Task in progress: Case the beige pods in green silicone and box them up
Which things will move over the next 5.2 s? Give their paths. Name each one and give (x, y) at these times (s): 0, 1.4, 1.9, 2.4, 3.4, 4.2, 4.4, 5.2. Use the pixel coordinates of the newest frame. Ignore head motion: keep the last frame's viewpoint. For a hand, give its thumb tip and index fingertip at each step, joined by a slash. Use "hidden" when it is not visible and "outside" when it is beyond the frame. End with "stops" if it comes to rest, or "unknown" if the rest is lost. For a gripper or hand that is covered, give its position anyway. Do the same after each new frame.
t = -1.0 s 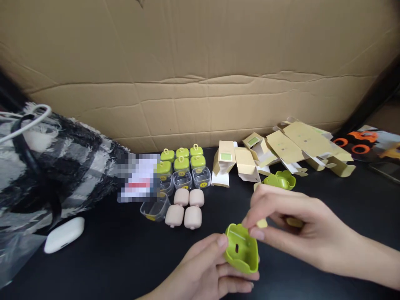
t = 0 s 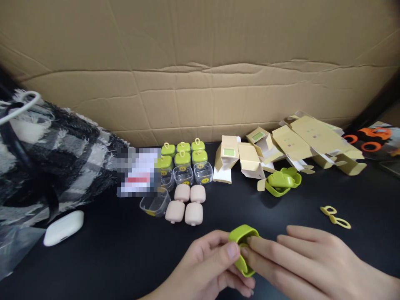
green silicone lid: (242, 247) (259, 276) hidden hidden (228, 242) (231, 252) (231, 247) (237, 248)
beige pod: (194, 213) (194, 213) (194, 213) (194, 213) (245, 257) (246, 252) (248, 255) (237, 248)
yellow pull loop: hidden hidden hidden (268, 215) hidden hidden hidden (285, 237)
left hand: (241, 244)/(246, 251) (243, 265)/(240, 220) unknown
right hand: (285, 273)/(247, 261) (246, 244)/(252, 255) (254, 253)/(254, 254) (234, 219)/(231, 219) (256, 281)/(237, 248) (243, 271)/(230, 246) (246, 266)/(233, 255) (249, 278)/(229, 216)

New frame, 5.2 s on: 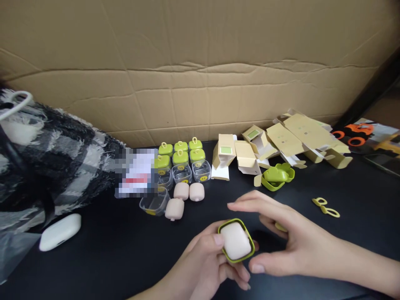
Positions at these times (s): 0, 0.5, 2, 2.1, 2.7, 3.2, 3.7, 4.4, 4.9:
green silicone lid: (236, 241) (246, 253) (159, 180) (159, 180) (162, 177) stops
green silicone lid: (274, 175) (274, 175) (274, 175) (274, 175) (274, 175) (275, 176) (274, 174) (239, 240) (243, 240)
beige pod: (236, 241) (245, 252) hidden hidden hidden hidden hidden hidden hidden
yellow pull loop: (281, 227) (280, 242) hidden hidden hidden hidden hidden (259, 197) (257, 220)
left hand: (226, 233)/(243, 231) (228, 240)/(251, 238) (243, 260)/(245, 246) (242, 257)/(245, 245) (238, 245)/(246, 242) (237, 245)/(246, 243) (233, 238)/(248, 242) (232, 235)/(244, 231) (235, 236)/(242, 231)
right hand: (249, 267)/(228, 210) (251, 292)/(229, 229) (152, 182)/(157, 171) (153, 181)/(159, 172) (264, 162)/(256, 152) (274, 180)/(263, 167) (276, 182)/(281, 181) (260, 199)/(243, 183) (256, 226)/(264, 220)

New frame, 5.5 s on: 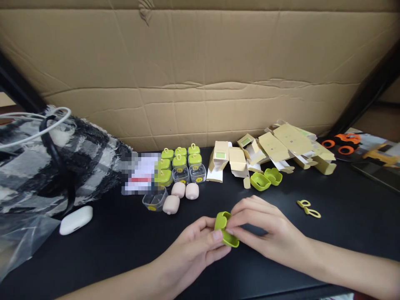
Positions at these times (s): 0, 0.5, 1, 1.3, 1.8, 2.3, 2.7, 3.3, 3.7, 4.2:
green silicone lid: (226, 229) (229, 229) (229, 229) (228, 229) (227, 222) (232, 236) (232, 236) (226, 228) (222, 224) (211, 224)
beige pod: (192, 191) (192, 191) (192, 191) (192, 191) (192, 191) (192, 191) (192, 191) (194, 192) (219, 185) (222, 221)
yellow pull loop: hidden hidden hidden hidden (227, 225) (225, 225) (224, 226) (222, 226) (218, 221) hidden
left hand: (225, 231)/(227, 228) (227, 232)/(230, 228) (227, 227)/(231, 226) (227, 228)/(229, 227) (221, 220)/(230, 215) (225, 231)/(232, 221) (225, 232)/(232, 222) (216, 222)/(225, 220) (211, 216)/(223, 215) (214, 215)/(222, 209)
right hand: (231, 227)/(229, 233) (235, 231)/(227, 237) (237, 228)/(227, 235) (235, 228)/(228, 238) (238, 220)/(231, 203) (233, 234)/(229, 224) (234, 230)/(233, 225) (199, 198)/(193, 194) (216, 194)/(212, 182) (223, 235)/(212, 209)

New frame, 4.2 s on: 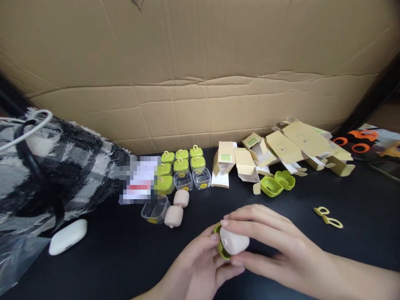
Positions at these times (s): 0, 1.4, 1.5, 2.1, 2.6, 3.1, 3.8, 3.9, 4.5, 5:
green silicone lid: (221, 242) (222, 257) (223, 260) (227, 267) (238, 262) (190, 173) (181, 177) stops
beige pod: (234, 240) (239, 263) (239, 266) (238, 265) (240, 263) (184, 182) hidden hidden hidden hidden
yellow pull loop: hidden hidden hidden hidden hidden (198, 165) (180, 171) (180, 171) stops
left hand: (225, 234)/(232, 222) (228, 257)/(237, 241) (227, 261)/(237, 243) (226, 256)/(238, 243) (225, 255)/(237, 242) (228, 251)/(240, 255) (234, 269)/(237, 251) (233, 269)/(237, 251) (234, 272)/(238, 251) (232, 259)/(237, 250)
right hand: (237, 260)/(224, 229) (244, 270)/(235, 268) (243, 273)/(234, 272) (237, 277)/(220, 268) (250, 293)/(221, 247) (190, 189)/(186, 164) (174, 185)/(175, 171) (174, 184)/(175, 172) (176, 186)/(177, 177) (246, 182)/(242, 186)

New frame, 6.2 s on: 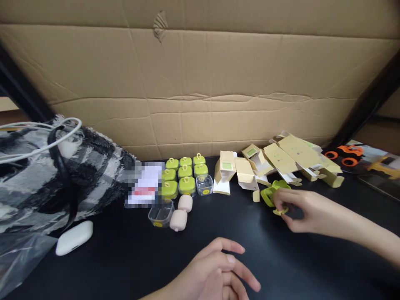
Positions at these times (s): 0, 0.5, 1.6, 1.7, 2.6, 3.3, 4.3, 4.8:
green silicone lid: (270, 196) (224, 215) (233, 233) (234, 234) (234, 234) (237, 238) (246, 246) (249, 258)
yellow pull loop: (280, 212) (240, 224) (242, 225) (236, 227) hidden hidden (244, 237) (250, 249)
left hand: (236, 258)/(240, 252) (232, 246)/(218, 246) (232, 245)/(226, 213) (235, 249)/(228, 215) (243, 251)/(233, 217) (242, 255)/(235, 218) (240, 257)/(248, 235) (246, 277)/(253, 245)
right hand: (290, 216)/(285, 216) (242, 230)/(245, 230) (251, 230)/(250, 231) (247, 234)/(243, 237) (251, 245)/(235, 239) (256, 247)/(239, 241) (252, 245)/(248, 245) (256, 245)/(269, 253)

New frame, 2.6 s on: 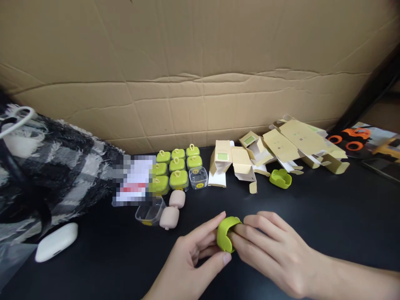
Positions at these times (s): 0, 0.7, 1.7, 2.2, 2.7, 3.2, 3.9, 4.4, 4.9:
green silicone lid: (227, 233) (230, 238) (240, 251) (243, 265) (250, 278) (243, 269) (215, 236) (215, 248) (217, 247)
beige pod: (177, 199) (177, 199) (177, 199) (177, 199) (177, 199) (195, 207) (232, 239) (227, 246) (233, 251)
yellow pull loop: hidden hidden (236, 246) (243, 258) (244, 275) (234, 270) hidden hidden hidden
left hand: (237, 254)/(227, 213) (235, 259)/(229, 216) (231, 269)/(243, 236) (238, 293)/(248, 247) outside/(246, 258) outside/(244, 245) (215, 232)/(229, 227) (214, 236)/(228, 232) (221, 245)/(224, 244)
right hand: (245, 248)/(229, 238) (251, 252)/(232, 243) (247, 247)/(242, 249) (252, 245)/(266, 256) (222, 205)/(202, 200) (198, 215)/(189, 207) (240, 258)/(218, 238) (231, 260)/(208, 239) (226, 258)/(216, 253)

